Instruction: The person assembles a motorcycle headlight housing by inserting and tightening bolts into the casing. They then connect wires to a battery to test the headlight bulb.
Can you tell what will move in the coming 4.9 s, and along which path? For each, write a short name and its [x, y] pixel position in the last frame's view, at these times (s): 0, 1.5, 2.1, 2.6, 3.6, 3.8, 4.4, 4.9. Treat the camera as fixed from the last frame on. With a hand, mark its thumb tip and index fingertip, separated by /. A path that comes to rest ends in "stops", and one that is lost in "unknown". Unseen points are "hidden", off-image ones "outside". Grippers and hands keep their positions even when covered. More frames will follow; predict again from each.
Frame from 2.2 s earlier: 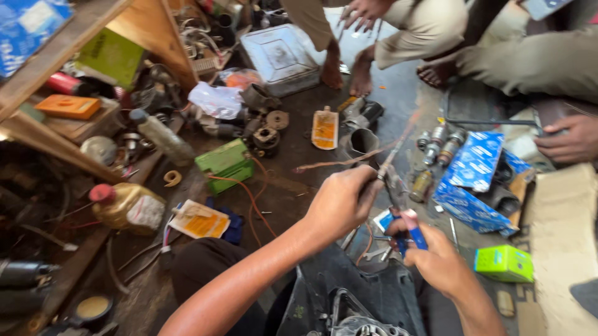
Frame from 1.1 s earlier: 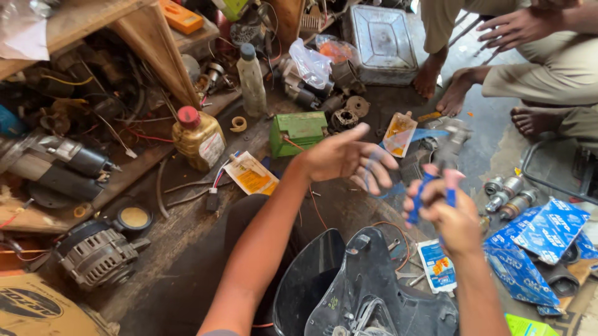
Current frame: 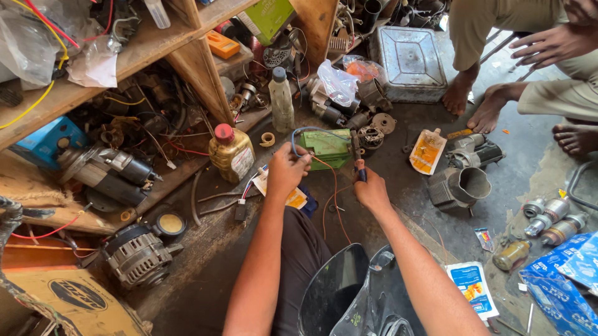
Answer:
short blue wire: [309, 128] [313, 122] [311, 126] [313, 123] [325, 117] stops
left hand: [309, 154]/[304, 154] [309, 153]/[305, 149] [307, 156]/[303, 151] [308, 156]/[309, 151] [315, 151]/[315, 146] stops

